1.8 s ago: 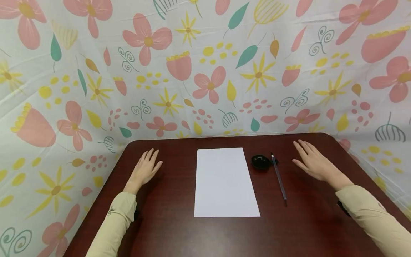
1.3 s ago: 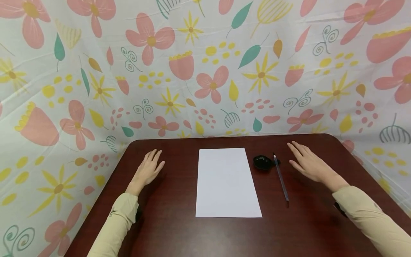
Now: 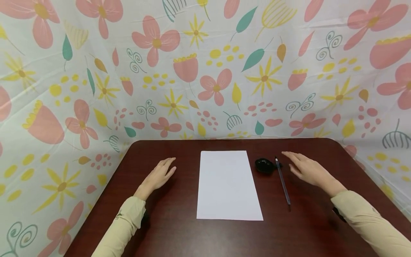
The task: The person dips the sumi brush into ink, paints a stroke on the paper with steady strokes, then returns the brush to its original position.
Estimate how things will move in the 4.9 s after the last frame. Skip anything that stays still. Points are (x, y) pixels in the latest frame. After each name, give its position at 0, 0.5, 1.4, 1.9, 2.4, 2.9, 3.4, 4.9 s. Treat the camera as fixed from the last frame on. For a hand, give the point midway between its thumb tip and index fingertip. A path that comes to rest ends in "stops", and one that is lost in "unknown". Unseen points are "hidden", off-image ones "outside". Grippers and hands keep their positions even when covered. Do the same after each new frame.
left hand: (182, 164) (187, 165) (199, 173) (203, 176) (207, 181) stops
right hand: (293, 160) (291, 163) (291, 170) (291, 174) (287, 174) (285, 178) (288, 180) (287, 172)

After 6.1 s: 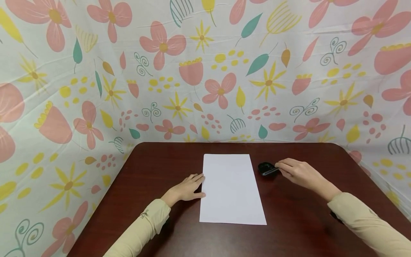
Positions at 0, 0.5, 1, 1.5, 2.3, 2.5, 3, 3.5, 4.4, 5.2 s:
thin gray sumi brush: (278, 168) (279, 164) (282, 159) (282, 154) (284, 149) (283, 148) (283, 148) (280, 151) (279, 151) (286, 148)
right hand: (284, 169) (283, 165) (286, 158) (290, 156) (289, 152) (289, 151) (288, 151) (284, 154) (283, 155) (288, 152)

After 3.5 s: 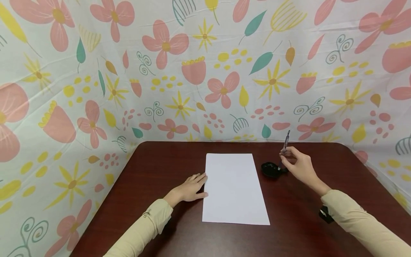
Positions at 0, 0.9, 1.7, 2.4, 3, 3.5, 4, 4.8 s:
thin gray sumi brush: (284, 151) (283, 151) (289, 148) (296, 139) (287, 140) (283, 139) (276, 140) (265, 139)
right hand: (288, 155) (287, 155) (292, 152) (298, 141) (290, 142) (285, 142) (279, 142) (268, 140)

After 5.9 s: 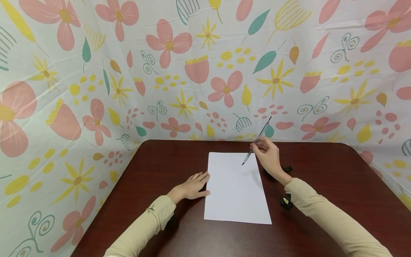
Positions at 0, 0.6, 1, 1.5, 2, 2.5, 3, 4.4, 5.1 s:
thin gray sumi brush: (256, 141) (251, 145) (248, 147) (243, 149) (239, 150) (237, 152) (234, 154) (230, 156) (234, 155)
right hand: (260, 143) (255, 147) (252, 149) (247, 152) (244, 153) (241, 155) (238, 157) stops

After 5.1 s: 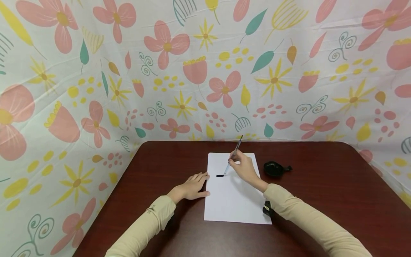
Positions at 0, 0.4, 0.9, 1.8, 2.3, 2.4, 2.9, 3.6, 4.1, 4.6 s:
thin gray sumi brush: (233, 156) (238, 156) (242, 156) (249, 155) (250, 154) (250, 154) (252, 154) (256, 153) (261, 151) (264, 150)
right hand: (236, 159) (240, 159) (245, 159) (253, 158) (254, 158) (254, 157) (256, 157) (260, 155) (264, 154) (267, 153)

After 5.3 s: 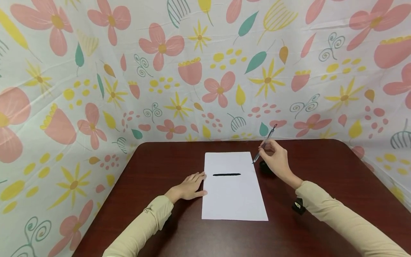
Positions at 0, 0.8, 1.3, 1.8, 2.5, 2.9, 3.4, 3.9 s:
thin gray sumi brush: (264, 145) (268, 149) (268, 153) (269, 160) (271, 167) (272, 169) (275, 172) (278, 174)
right hand: (267, 148) (271, 151) (271, 153) (274, 159) (277, 166) (279, 169) (281, 170) (283, 174)

